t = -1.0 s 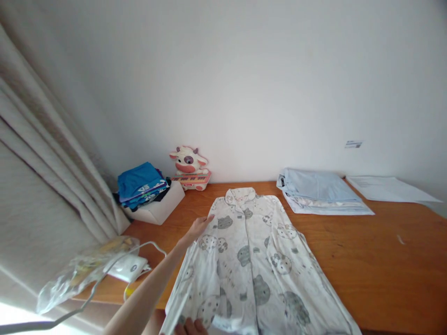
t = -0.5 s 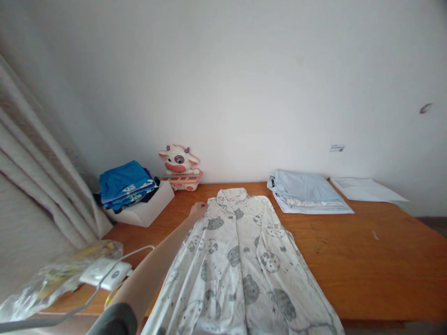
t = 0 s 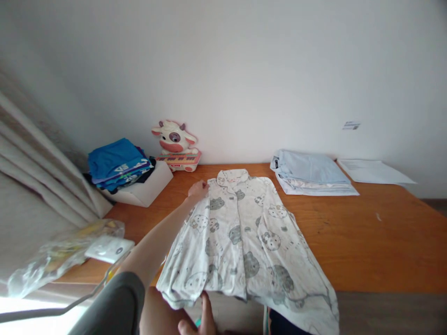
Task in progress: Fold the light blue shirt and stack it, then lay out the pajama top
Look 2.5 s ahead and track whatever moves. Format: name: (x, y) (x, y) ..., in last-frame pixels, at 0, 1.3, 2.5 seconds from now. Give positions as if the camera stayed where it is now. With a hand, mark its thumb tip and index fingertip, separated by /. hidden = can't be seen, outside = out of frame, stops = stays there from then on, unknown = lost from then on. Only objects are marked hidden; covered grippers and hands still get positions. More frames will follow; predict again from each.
left hand: (210, 186)/(207, 186) (182, 250)/(182, 234) (188, 219)/(191, 216)
right hand: (185, 313)/(193, 292) (302, 254)/(297, 244) (199, 204)/(194, 197)

